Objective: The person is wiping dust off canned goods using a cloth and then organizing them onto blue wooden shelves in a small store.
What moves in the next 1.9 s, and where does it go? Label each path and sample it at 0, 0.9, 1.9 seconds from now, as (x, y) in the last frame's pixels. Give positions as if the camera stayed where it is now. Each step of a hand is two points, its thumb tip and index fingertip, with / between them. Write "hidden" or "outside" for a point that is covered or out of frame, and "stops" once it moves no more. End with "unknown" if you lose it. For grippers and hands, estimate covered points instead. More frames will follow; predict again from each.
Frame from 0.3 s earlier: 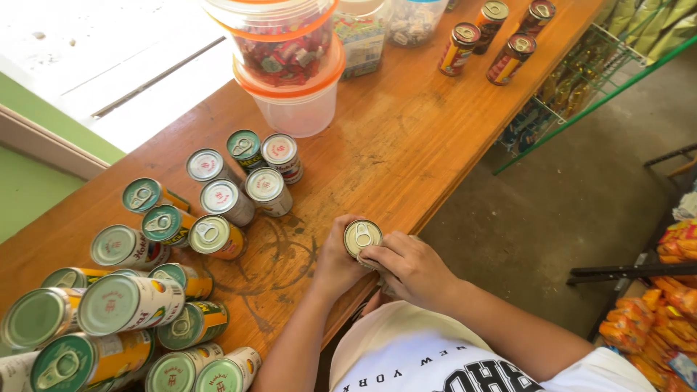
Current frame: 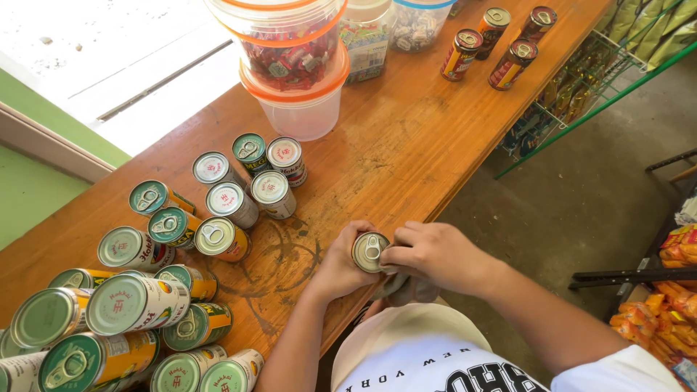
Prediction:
small can with gold pull-tab lid: (370, 252) (364, 252) (352, 241)
gray-brown cloth: (401, 285) (388, 265) (380, 259)
left hand: (379, 275)/(375, 233) (373, 273)/(368, 233) (365, 255)/(347, 221)
right hand: (387, 264)/(388, 257) (369, 233)/(360, 232) (381, 246)/(352, 221)

